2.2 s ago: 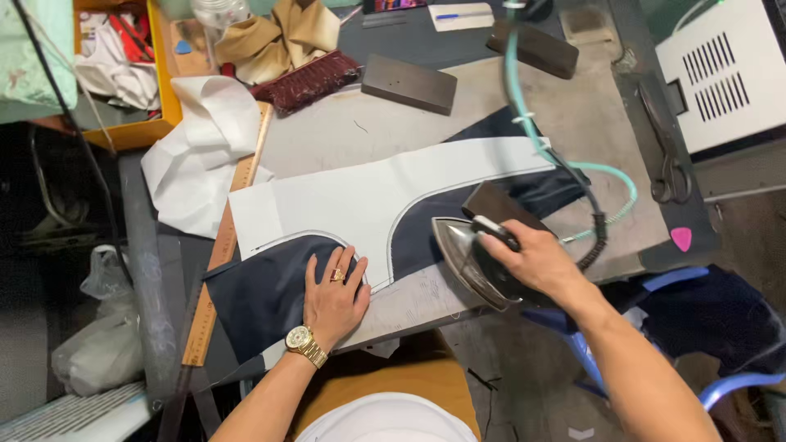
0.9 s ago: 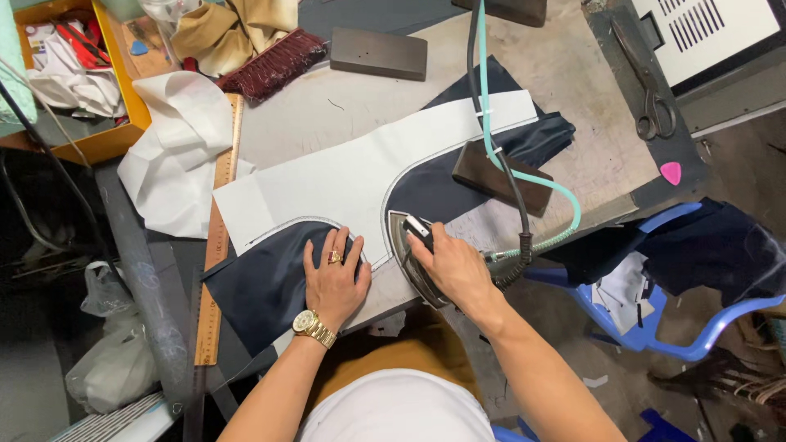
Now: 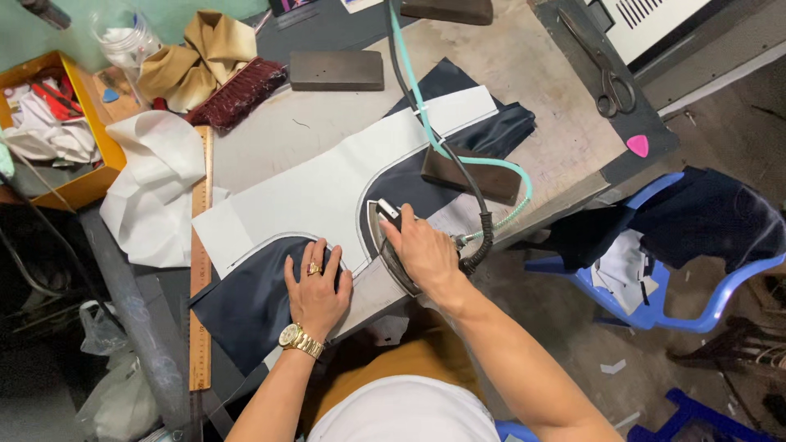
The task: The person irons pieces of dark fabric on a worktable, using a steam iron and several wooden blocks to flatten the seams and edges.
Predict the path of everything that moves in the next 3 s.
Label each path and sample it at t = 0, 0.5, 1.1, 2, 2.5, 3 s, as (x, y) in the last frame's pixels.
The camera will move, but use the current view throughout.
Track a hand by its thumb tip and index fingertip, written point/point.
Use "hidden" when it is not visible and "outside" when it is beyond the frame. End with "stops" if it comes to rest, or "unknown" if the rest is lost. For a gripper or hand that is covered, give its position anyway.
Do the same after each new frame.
steam iron: (399, 246) (515, 252) (542, 47) stops
wide dark brown wooden block: (472, 176) (472, 176) (472, 176) (403, 216) (466, 203) (507, 195)
left hand: (346, 271)/(340, 249) (343, 269)/(337, 245) (344, 262)/(338, 238) (338, 268)/(331, 245) (343, 268)/(337, 243) (499, 219)/(492, 183)
right hand: (382, 225)/(405, 212) (501, 216)/(511, 229) (537, 3)/(552, 24) (423, 231)/(406, 218) (478, 217)/(460, 204) (512, 205)/(507, 189)

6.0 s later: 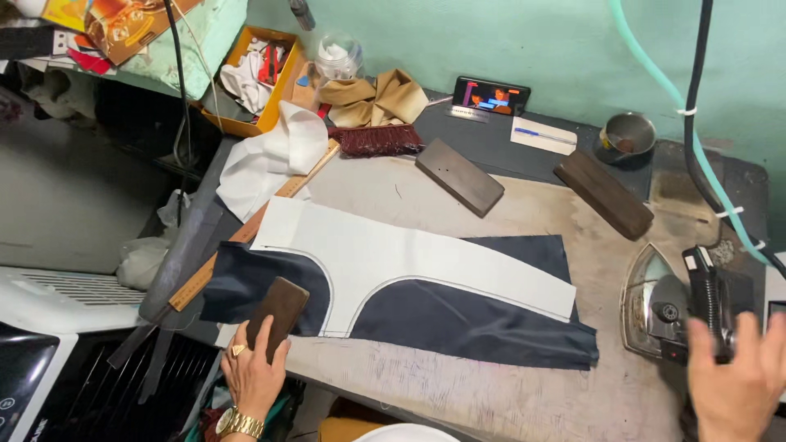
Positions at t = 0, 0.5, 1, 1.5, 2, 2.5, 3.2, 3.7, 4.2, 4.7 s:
steam iron: (673, 309) (560, 339) (440, 371) (313, 404) (289, 337) (270, 350) outside outside (707, 255) (709, 211)
navy garment panel with white interfacing: (387, 280) (387, 280) (387, 280) (387, 281) (388, 279) (388, 279) (388, 279) (388, 279) (388, 279) (424, 296)
wide dark brown wooden block: (275, 317) (338, 326) (279, 285) (330, 289) (330, 289) (343, 296) (253, 353) (366, 223) (371, 170) (371, 170)
left hand: (284, 342)/(267, 317) (337, 357)/(325, 327) (277, 314)/(275, 286) (292, 301)/(303, 307) (238, 306)/(249, 305) (326, 310)/(349, 300) (242, 344)/(262, 358) (356, 247)/(366, 222) (369, 231)/(368, 213) (370, 282)/(358, 291)

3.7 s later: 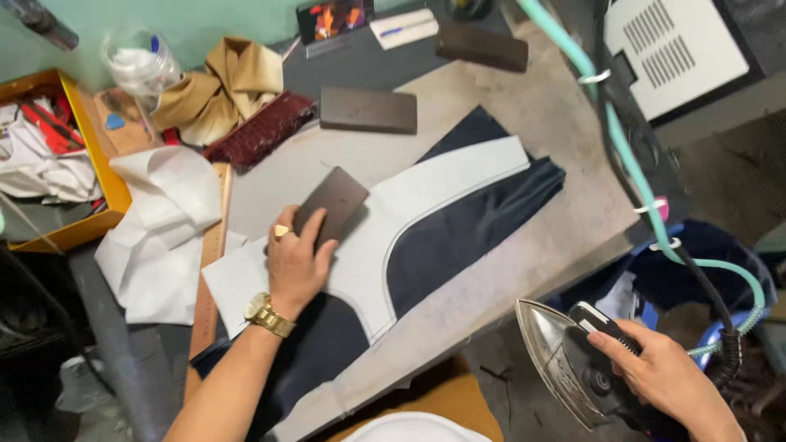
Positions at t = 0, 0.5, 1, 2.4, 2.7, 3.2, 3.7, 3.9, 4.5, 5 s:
steam iron: (583, 368) (570, 47) (546, 16) stops
navy garment panel with white interfacing: (375, 252) (375, 252) (416, 235) (461, 268) (449, 234) (434, 226) (434, 226) (434, 226) (432, 234) (420, 213)
wide dark brown wooden block: (323, 212) (275, 165) (275, 165) (275, 165) (275, 165) (271, 162) (235, 263) (180, 386) (183, 409) (183, 409)
wide gray-brown wooden block: (368, 110) (368, 110) (368, 110) (368, 110) (368, 110) (355, 110) (560, 118) (590, 116) stops
left hand: (333, 242)/(325, 211) (322, 223)/(305, 208) (372, 260)/(369, 276) (305, 301)/(300, 299) (274, 252)/(270, 250) (304, 172)/(270, 138) (276, 264)/(211, 251) (220, 353)/(160, 382) (284, 224)/(274, 222) (239, 226)/(215, 217)
right hand: (591, 333)/(593, 345) (567, 2)/(572, 26) (544, 56)/(544, 41) (529, 149)/(518, 144) (498, 115)/(489, 107) (384, 132)/(377, 106) (560, 148)/(568, 131) (586, 144)/(598, 131) (503, 106)/(507, 83) (513, 104)/(523, 81)

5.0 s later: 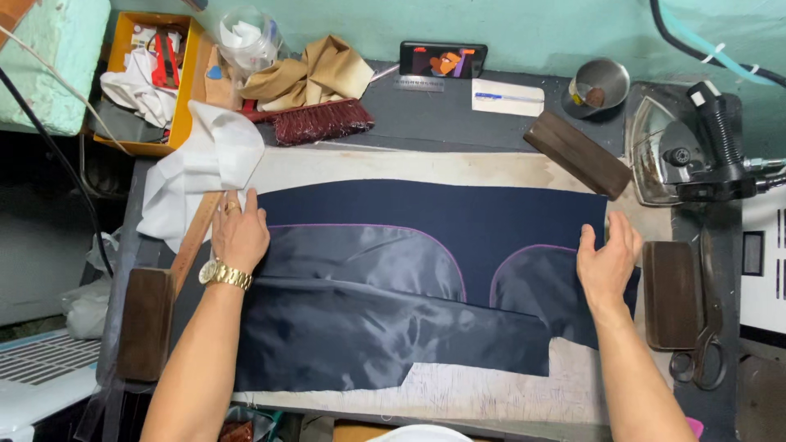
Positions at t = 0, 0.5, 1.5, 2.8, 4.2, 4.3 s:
long narrow wooden block: (577, 155) (577, 155) (577, 155) (577, 155) (503, 221) (454, 244)
left hand: (262, 208)/(251, 191) (329, 228)/(332, 209) (341, 225)/(338, 197) (319, 323)/(316, 298) (427, 346)/(444, 339) (435, 347)/(445, 340)
right hand: (585, 230)/(609, 214) (539, 249)/(567, 231) (541, 247)/(557, 228) (444, 343)/(450, 328) (505, 253)/(518, 232) (463, 269)/(470, 254)

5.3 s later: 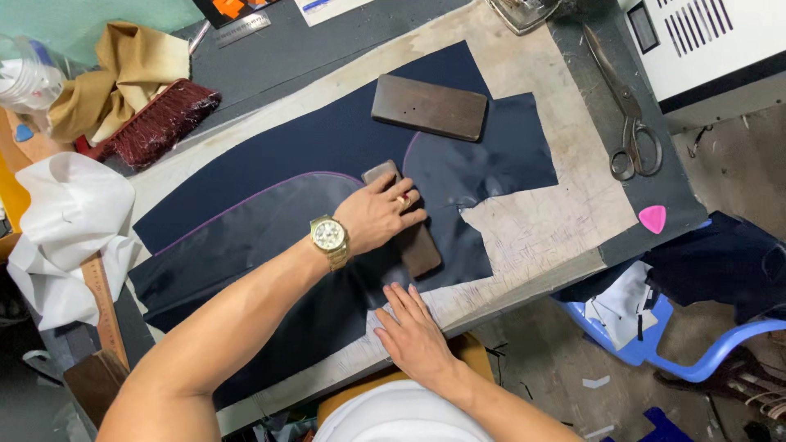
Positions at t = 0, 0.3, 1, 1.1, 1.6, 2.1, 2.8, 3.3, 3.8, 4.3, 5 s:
steam iron: (528, 12) (528, 12) (528, 12) (528, 12) (528, 12) (528, 12) (528, 12) outside (534, 159) (547, 173) (520, 187)
navy garment panel with white interfacing: (338, 215) (338, 215) (338, 215) (338, 215) (338, 215) (338, 215) (338, 215) (320, 222) stops
wide dark brown wooden block: (96, 390) (96, 390) (105, 402) (106, 403) (372, 229) (375, 246) stops
wide gray-brown wooden block: (430, 107) (430, 107) (431, 91) (434, 85) stops
long narrow wooden block: (403, 221) (385, 241) stops
left hand: (404, 218)/(423, 210) (377, 252)/(407, 237) unknown
right hand: (376, 330)/(376, 311) (381, 346)/(380, 325) (451, 118)/(454, 91) (456, 113)/(459, 86) (475, 239)/(466, 233) (499, 220)/(490, 211) outside outside (520, 153)/(517, 130) (555, 206)/(568, 171) (534, 187)/(526, 162)

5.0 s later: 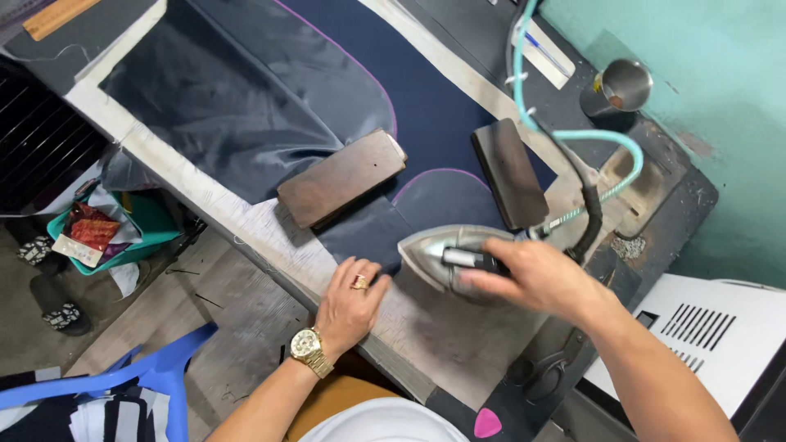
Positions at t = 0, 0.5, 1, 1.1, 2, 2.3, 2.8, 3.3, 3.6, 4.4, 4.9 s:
steam iron: (461, 260) (414, 215) (448, 285) (456, 305) (367, 253) (388, 337) (498, 266) (408, 205) (413, 229) (434, 257) (558, 330)
wide dark brown wooden block: (341, 178) (341, 178) (341, 178) (341, 178) (341, 178) (348, 171) (390, 229) (334, 313) (320, 278) (398, 210) (401, 243)
left hand: (370, 285)/(381, 280) (360, 290)/(377, 287) (358, 304)/(372, 295) (356, 305)/(372, 296) (276, 224)/(287, 206) (340, 202)/(322, 161) (386, 260)/(383, 225) (333, 343)/(317, 316) (326, 309)/(307, 286) (396, 243)/(393, 217) (430, 274)/(430, 271)
right hand: (465, 283)/(483, 270) (404, 240)/(441, 220) (438, 328)/(471, 305) (450, 337)/(486, 314) (337, 289)/(377, 272) (366, 391)/(402, 356) (507, 297)/(520, 276) (400, 238)/(435, 211) (400, 271)/(431, 238) (408, 306)/(439, 281) (578, 346)/(577, 335)

